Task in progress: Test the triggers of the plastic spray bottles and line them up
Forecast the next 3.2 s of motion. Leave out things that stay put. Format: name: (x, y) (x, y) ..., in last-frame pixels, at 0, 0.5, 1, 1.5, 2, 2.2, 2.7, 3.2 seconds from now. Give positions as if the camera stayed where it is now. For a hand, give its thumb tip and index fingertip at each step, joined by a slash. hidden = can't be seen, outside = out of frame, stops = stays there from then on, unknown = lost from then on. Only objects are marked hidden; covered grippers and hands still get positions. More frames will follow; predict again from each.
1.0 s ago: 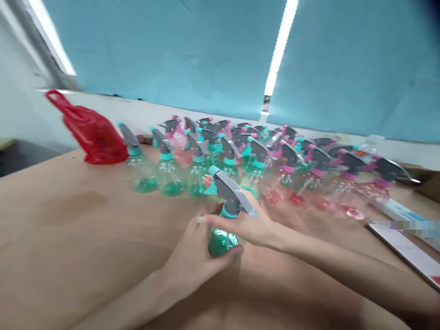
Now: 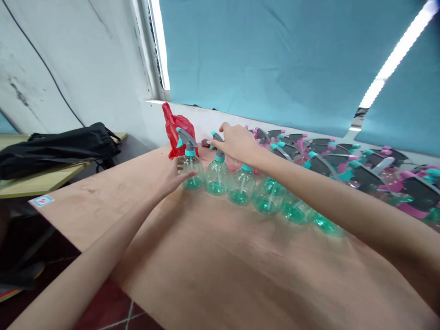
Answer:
green spray bottle with grey and teal trigger: (217, 171) (217, 172) (233, 222) (362, 285) (423, 287) (411, 279) (439, 288) outside
left hand: (198, 170)/(191, 159) (191, 173)/(176, 159) (254, 259)/(238, 211) outside/(426, 288) outside outside outside/(415, 257) (395, 308)/(386, 263)
right hand: (212, 141)/(222, 132) (216, 143)/(218, 138) (247, 201)/(239, 181) outside outside outside outside outside

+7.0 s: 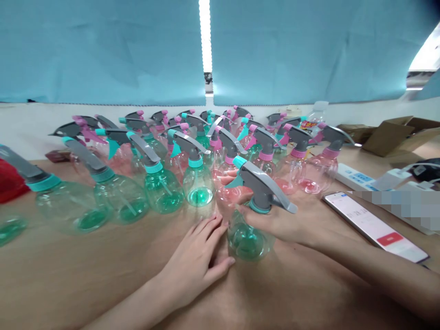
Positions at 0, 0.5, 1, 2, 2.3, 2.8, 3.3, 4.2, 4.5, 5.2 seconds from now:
right hand: (241, 200)/(223, 181) (246, 201)/(246, 208) (246, 198)/(240, 200) (243, 200)/(231, 189) (245, 199)/(227, 184) (249, 197)/(242, 192) unknown

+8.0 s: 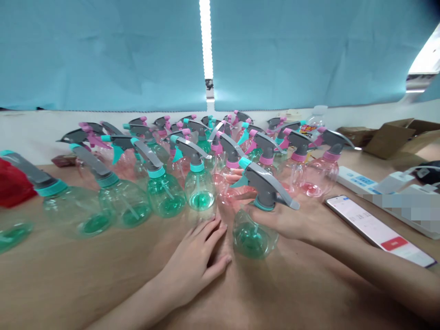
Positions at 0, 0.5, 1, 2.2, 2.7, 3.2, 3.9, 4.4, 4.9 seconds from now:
green spray bottle with grey and teal trigger: (257, 220) (258, 220) (258, 221) hidden (258, 219) (256, 219) (216, 243) (58, 309) (5, 255)

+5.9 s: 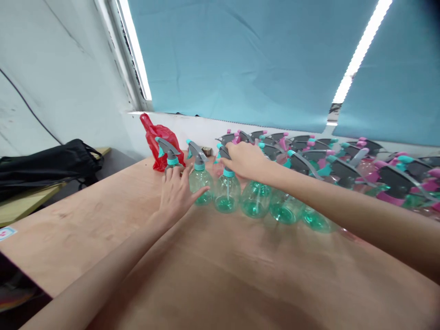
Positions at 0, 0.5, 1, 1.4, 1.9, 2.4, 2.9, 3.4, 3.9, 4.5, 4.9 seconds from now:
green spray bottle with grey and teal trigger: (228, 186) (227, 204) (293, 261) (388, 282) outside outside outside outside outside outside outside
left hand: (208, 186)/(195, 167) (218, 225)/(207, 200) (309, 303)/(289, 237) outside/(376, 250) outside outside/(422, 253) (405, 312)/(391, 255) (403, 310)/(389, 257) (403, 309)/(390, 256) (403, 304)/(387, 258) (402, 302)/(383, 256)
right hand: (222, 159)/(229, 154) (219, 171)/(223, 162) (311, 243)/(313, 228) outside/(418, 230) outside outside outside/(437, 212) outside outside/(435, 205) outside/(435, 207) outside/(439, 204)

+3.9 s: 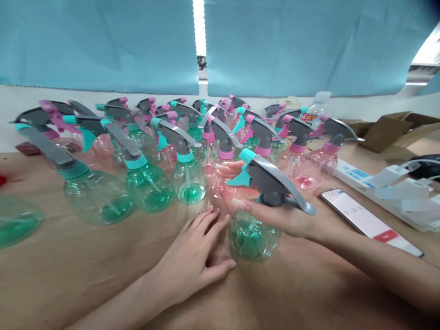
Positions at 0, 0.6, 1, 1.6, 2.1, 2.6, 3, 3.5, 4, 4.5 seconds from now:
left hand: (231, 263)/(229, 218) (231, 260)/(229, 220) (230, 258)/(228, 220) stops
right hand: (233, 207)/(219, 173) (235, 205)/(222, 174) (234, 207)/(219, 172) (236, 204)/(226, 194) (239, 195)/(223, 184) (242, 198)/(230, 177) (237, 204)/(225, 177) (239, 201)/(227, 183) (238, 200)/(222, 166) (238, 197)/(221, 173)

